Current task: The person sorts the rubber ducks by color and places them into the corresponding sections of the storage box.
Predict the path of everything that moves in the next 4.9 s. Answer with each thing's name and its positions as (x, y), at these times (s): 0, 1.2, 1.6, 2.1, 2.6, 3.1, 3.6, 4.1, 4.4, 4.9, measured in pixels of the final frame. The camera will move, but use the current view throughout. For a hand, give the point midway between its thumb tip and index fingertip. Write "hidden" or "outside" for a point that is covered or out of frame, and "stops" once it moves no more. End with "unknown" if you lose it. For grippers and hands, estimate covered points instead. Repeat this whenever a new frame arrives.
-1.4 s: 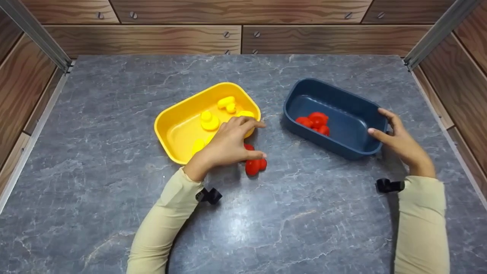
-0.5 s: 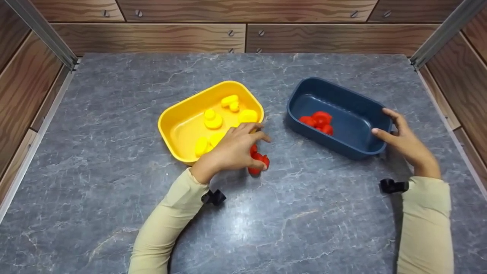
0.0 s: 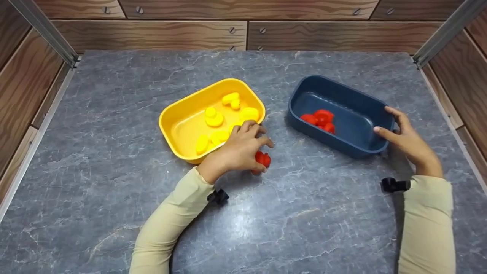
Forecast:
red rubber duck: (261, 161) (263, 154) (268, 149) (272, 142) (275, 138) (274, 133) (278, 135) (293, 132) (316, 125) (344, 116)
left hand: (276, 162) (274, 160) (278, 156) (282, 149) (284, 144) (284, 140) (287, 141) (302, 138) (323, 131) (350, 124)

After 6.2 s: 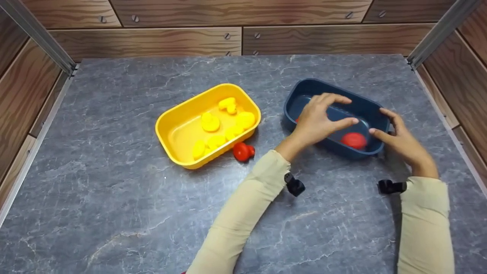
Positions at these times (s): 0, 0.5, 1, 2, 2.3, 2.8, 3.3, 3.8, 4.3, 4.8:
red rubber duck: (243, 152) (243, 152) (243, 152) (243, 152) (243, 152) (243, 153) (244, 153) (245, 152) (250, 143) (250, 140)
left hand: (357, 117) (336, 122) (302, 136) (255, 145) (255, 149) (256, 156) (252, 156) (254, 154) (257, 148) (258, 144)

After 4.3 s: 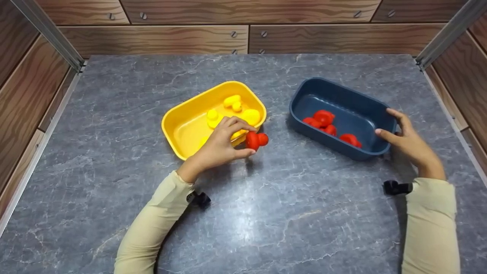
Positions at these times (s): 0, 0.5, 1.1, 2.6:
red rubber duck: (256, 140) (256, 136) (274, 125) (314, 85)
left hand: (262, 146) (263, 142) (279, 131) (320, 91)

